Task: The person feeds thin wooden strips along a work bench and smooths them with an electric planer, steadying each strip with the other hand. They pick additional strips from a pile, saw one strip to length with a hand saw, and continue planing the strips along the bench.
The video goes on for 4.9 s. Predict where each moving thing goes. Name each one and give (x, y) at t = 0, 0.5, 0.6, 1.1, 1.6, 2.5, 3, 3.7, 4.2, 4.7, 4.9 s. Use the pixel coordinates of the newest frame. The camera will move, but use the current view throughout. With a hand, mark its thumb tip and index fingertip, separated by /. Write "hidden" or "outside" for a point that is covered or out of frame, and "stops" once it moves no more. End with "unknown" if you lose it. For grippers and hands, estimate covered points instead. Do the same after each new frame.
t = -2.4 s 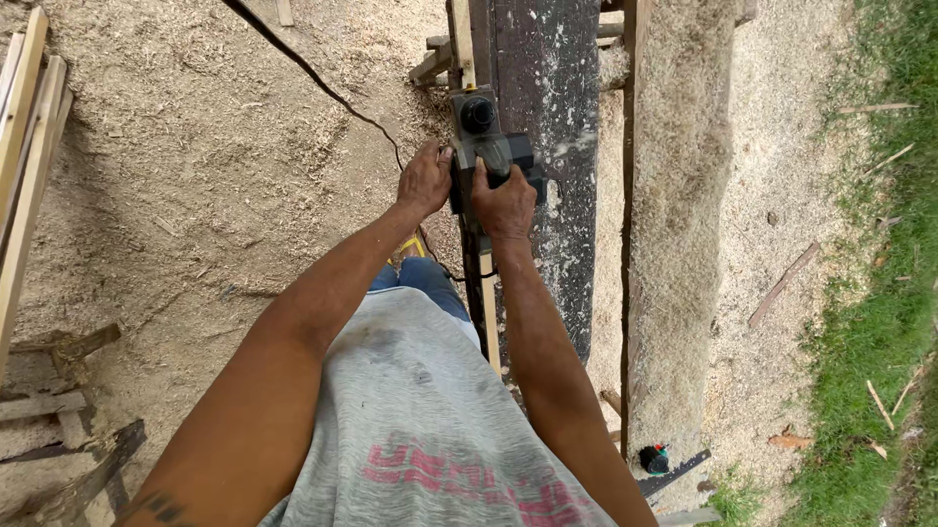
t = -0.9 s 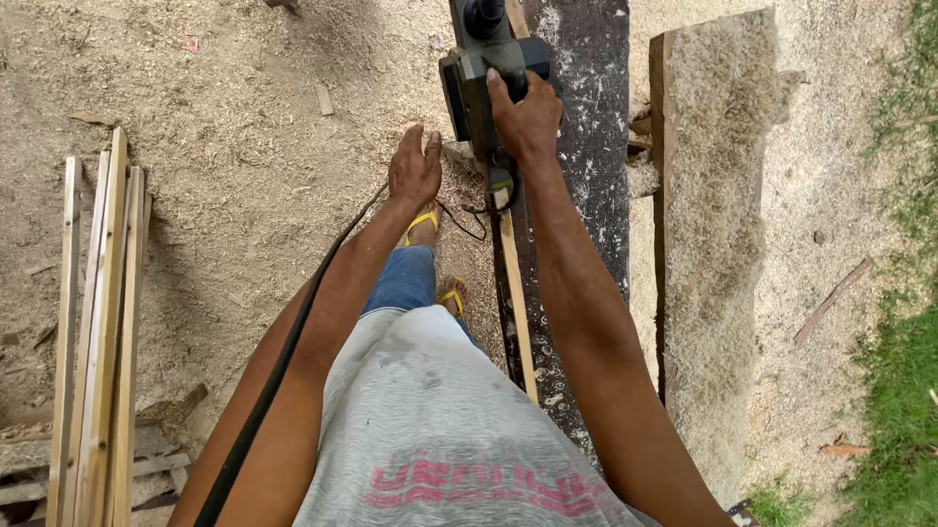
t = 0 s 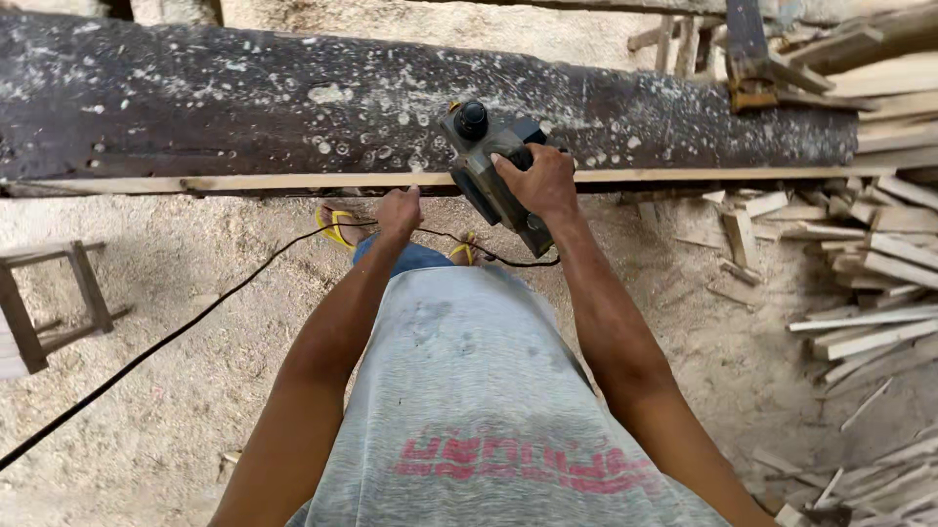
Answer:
electric planer: (495, 164) (622, 218) (623, 223) (627, 210) (616, 173) (770, 261) (842, 251) (899, 159) (916, 129) (886, 159) (869, 168)
long thin wooden strip: (425, 180) (554, 180) (564, 181) (620, 157) (553, 166) (791, 176) (791, 176) (791, 176) (779, 177) (757, 174) (746, 174)
left hand: (418, 181)/(419, 208) (500, 201)/(489, 175) (504, 182)/(492, 179) (548, 169)/(540, 162) (481, 191)/(472, 191) (644, 248)/(621, 235) (752, 204)/(747, 223) (762, 154)/(756, 174) (748, 162)/(757, 174) (739, 162)/(696, 183) (740, 163)/(701, 175)
right hand: (494, 160)/(517, 165) (620, 213)/(629, 231) (623, 216)/(630, 237) (628, 205)/(627, 225) (614, 172)/(623, 190) (767, 260)/(766, 271) (847, 253)/(846, 265) (910, 154)/(909, 151) (932, 131)/(926, 125) (904, 168)/(896, 158) (885, 179)/(886, 167)

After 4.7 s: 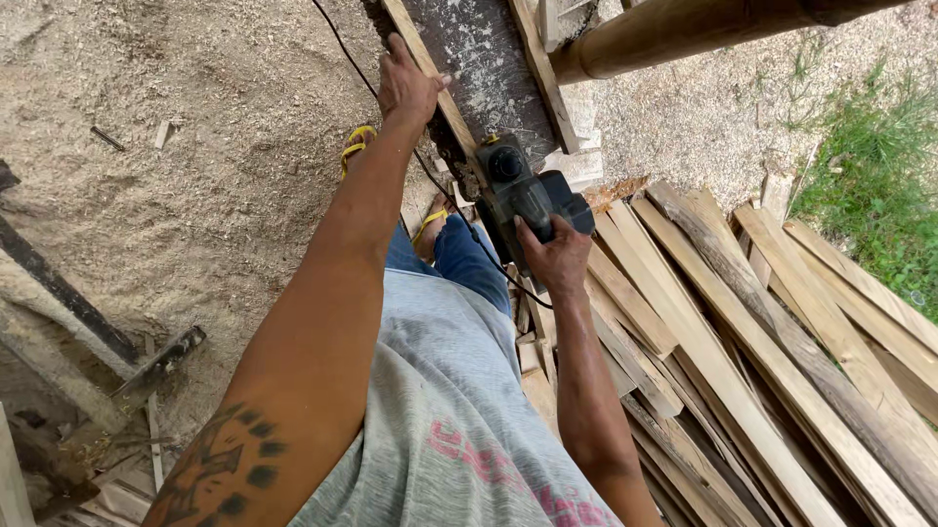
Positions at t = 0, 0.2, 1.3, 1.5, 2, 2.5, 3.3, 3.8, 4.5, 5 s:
electric planer: (522, 198) (510, 204) (479, 159) (460, 115) (514, 233) (466, 136) outside outside outside outside
long thin wooden strip: (435, 85) (431, 78) (407, 26) (398, 10) (448, 109) (406, 14) outside stops
left hand: (449, 76)/(390, 30) (448, 77)/outside (439, 44)/(406, 8) (431, 30)/(407, 41) (432, 40)/(402, 34) (430, 37)/(413, 48) outside outside outside outside
right hand: (518, 219)/(532, 216) (504, 225)/(524, 227) (474, 181)/(498, 188) (450, 138)/(472, 140) (513, 259)/(533, 263) (460, 160)/(483, 167) outside outside outside outside

